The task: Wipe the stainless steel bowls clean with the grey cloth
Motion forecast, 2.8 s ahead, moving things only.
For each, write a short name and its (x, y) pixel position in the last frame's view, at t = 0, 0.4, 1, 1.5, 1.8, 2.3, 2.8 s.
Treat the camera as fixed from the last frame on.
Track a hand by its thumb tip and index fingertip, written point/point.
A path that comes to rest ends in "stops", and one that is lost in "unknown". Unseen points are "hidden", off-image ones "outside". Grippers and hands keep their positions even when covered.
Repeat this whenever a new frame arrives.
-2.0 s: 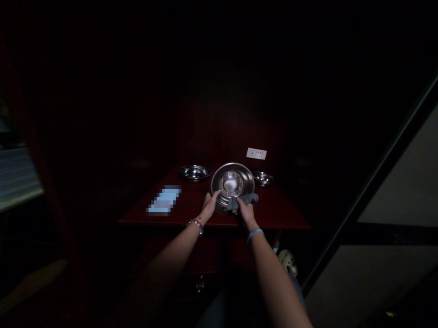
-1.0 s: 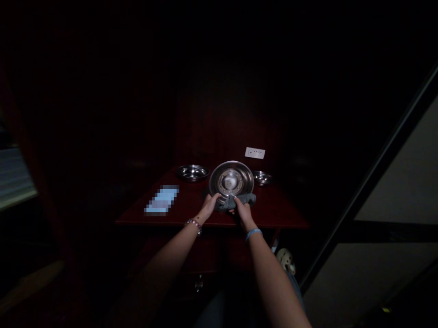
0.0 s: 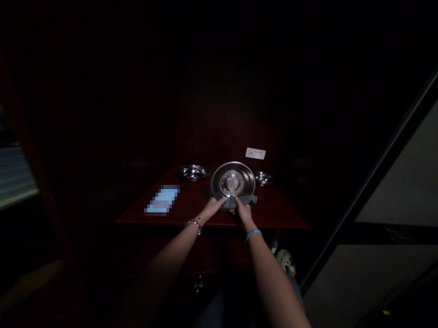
left hand: (227, 198)/(227, 196) (219, 192)/(220, 190) (225, 193)/(227, 194) (224, 197)/(225, 197) (217, 189)/(219, 189) (220, 187)/(222, 187) (228, 193)/(227, 190)

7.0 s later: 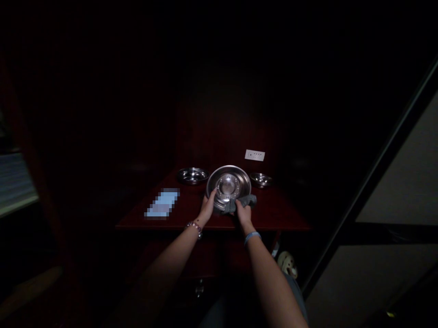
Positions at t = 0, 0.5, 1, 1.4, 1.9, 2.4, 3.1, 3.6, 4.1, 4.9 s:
left hand: (216, 189)/(217, 186) (228, 197)/(227, 195) (224, 196)/(224, 193) (220, 190)/(221, 190) (230, 200)/(230, 197) (222, 195)/(220, 188) (227, 196)/(226, 192) (227, 199)/(226, 195) unknown

